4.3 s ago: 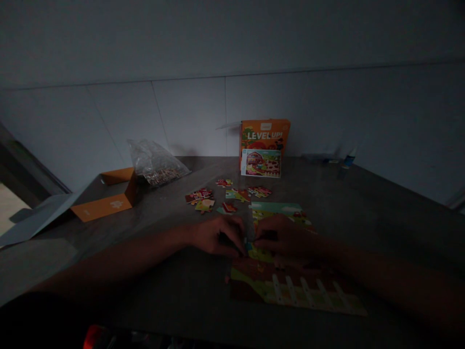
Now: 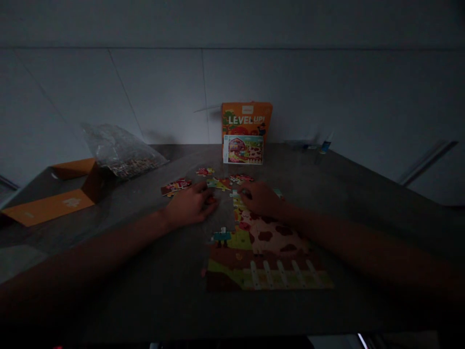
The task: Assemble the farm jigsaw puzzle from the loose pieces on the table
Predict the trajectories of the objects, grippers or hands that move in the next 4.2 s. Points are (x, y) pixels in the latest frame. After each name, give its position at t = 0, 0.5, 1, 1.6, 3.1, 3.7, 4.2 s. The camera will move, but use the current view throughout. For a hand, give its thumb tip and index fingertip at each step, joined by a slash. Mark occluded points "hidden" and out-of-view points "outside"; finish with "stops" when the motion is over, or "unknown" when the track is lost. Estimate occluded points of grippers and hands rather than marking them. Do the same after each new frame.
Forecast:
left hand: (216, 204)/(211, 200) (217, 205)/(219, 208) stops
right hand: (241, 195)/(237, 193) (244, 192)/(240, 192) (245, 192)/(241, 194) (245, 192)/(241, 194) (246, 190)/(243, 192) (243, 178)/(246, 175) (243, 180)/(245, 172)

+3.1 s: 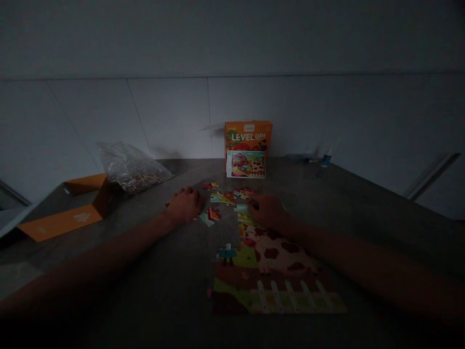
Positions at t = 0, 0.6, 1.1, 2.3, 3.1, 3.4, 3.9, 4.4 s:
right hand: (251, 204)/(247, 206) (247, 192)/(249, 188) (247, 194)/(248, 186) (248, 191)/(247, 191) (242, 196)/(243, 192) (244, 195)/(244, 192) (250, 196)/(243, 189) (247, 190)/(242, 184)

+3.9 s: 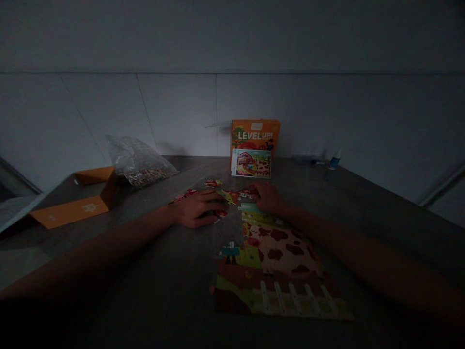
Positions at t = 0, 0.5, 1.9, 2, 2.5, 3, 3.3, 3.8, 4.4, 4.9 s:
puzzle piece with farmer's face and shirt: (246, 195) (247, 193) (230, 206) (230, 206) (230, 206) (230, 208) (230, 207) (232, 212) (232, 235) (231, 236)
left hand: (217, 220)/(230, 211) (219, 216)/(229, 203) (222, 215)/(225, 198) (222, 215)/(225, 198) (222, 215)/(226, 198) (221, 215)/(225, 199) (221, 215)/(225, 199) (218, 224)/(228, 198) (225, 223)/(217, 228) (231, 225)/(218, 232)
right hand: (254, 196)/(248, 188) (252, 190)/(247, 183) (239, 198)/(236, 202) (238, 198)/(236, 202) (239, 198)/(238, 203) (239, 199)/(240, 206) (238, 199)/(240, 207) (240, 202)/(242, 209) (237, 222)/(242, 225) (238, 226)/(246, 228)

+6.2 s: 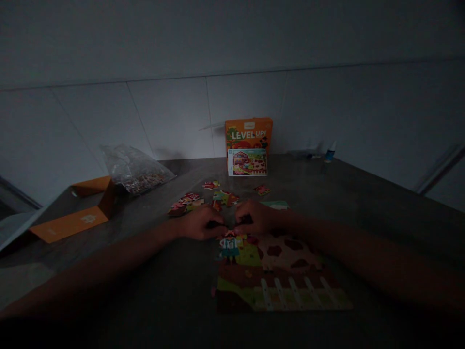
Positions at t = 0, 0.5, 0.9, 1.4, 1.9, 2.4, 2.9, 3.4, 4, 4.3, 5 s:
left hand: (227, 233)/(214, 236) (227, 234)/(210, 235) (226, 236)/(209, 237) (225, 245)/(236, 244) (224, 245)/(237, 244) (219, 245)/(235, 250) (222, 239)/(212, 236) (218, 238)/(238, 244) (217, 239)/(239, 245) (214, 239)/(242, 246) (219, 240)/(239, 243)
right hand: (234, 234)/(245, 228) (234, 235)/(250, 226) (235, 228)/(251, 224) (237, 222)/(253, 219) (237, 232)/(251, 226) (237, 236)/(250, 229) (237, 246)/(247, 233) (251, 237)/(253, 228) (251, 238)/(251, 229) (244, 228)/(242, 226) (243, 223)/(243, 228)

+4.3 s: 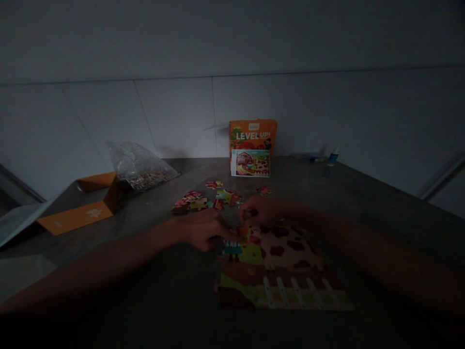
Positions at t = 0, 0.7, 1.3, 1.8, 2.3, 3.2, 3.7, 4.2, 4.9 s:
pink and red puzzle piece: (264, 191) (264, 191) (264, 191) (264, 191) (264, 191) (264, 191) (259, 190) (258, 192) (242, 186)
left hand: (218, 237)/(245, 245) (222, 238)/(242, 242) (222, 237)/(236, 246) (222, 239)/(231, 247) (258, 307)/(274, 252) (215, 200)/(213, 196) (224, 208)/(230, 205) (222, 209)/(229, 205) (225, 210)/(235, 191)
right hand: (247, 227)/(245, 225) (247, 222)/(246, 227) (252, 236)/(242, 239) (246, 233)/(243, 237) unknown

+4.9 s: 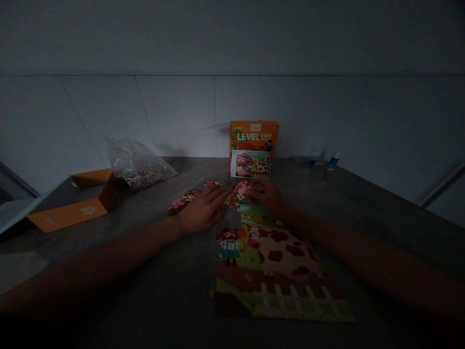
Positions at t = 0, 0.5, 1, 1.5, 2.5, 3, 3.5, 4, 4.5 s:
pink and red puzzle piece: (242, 188) (242, 192) (249, 188) (252, 196) hidden hidden hidden hidden hidden
left hand: (224, 211)/(234, 192) (223, 211)/(235, 194) (223, 210)/(234, 197) (225, 213)/(232, 210) (224, 211)/(232, 203) (234, 234)/(247, 223) (222, 208)/(224, 199) (225, 210)/(217, 206) (224, 205)/(224, 185)
right hand: (246, 191)/(248, 186) (242, 198)/(239, 200) (252, 187)/(253, 198) (252, 193)/(263, 201) (241, 206)/(235, 203) (247, 207)/(240, 204) (246, 207)/(239, 204) (243, 212)/(230, 205) (245, 215)/(230, 204)

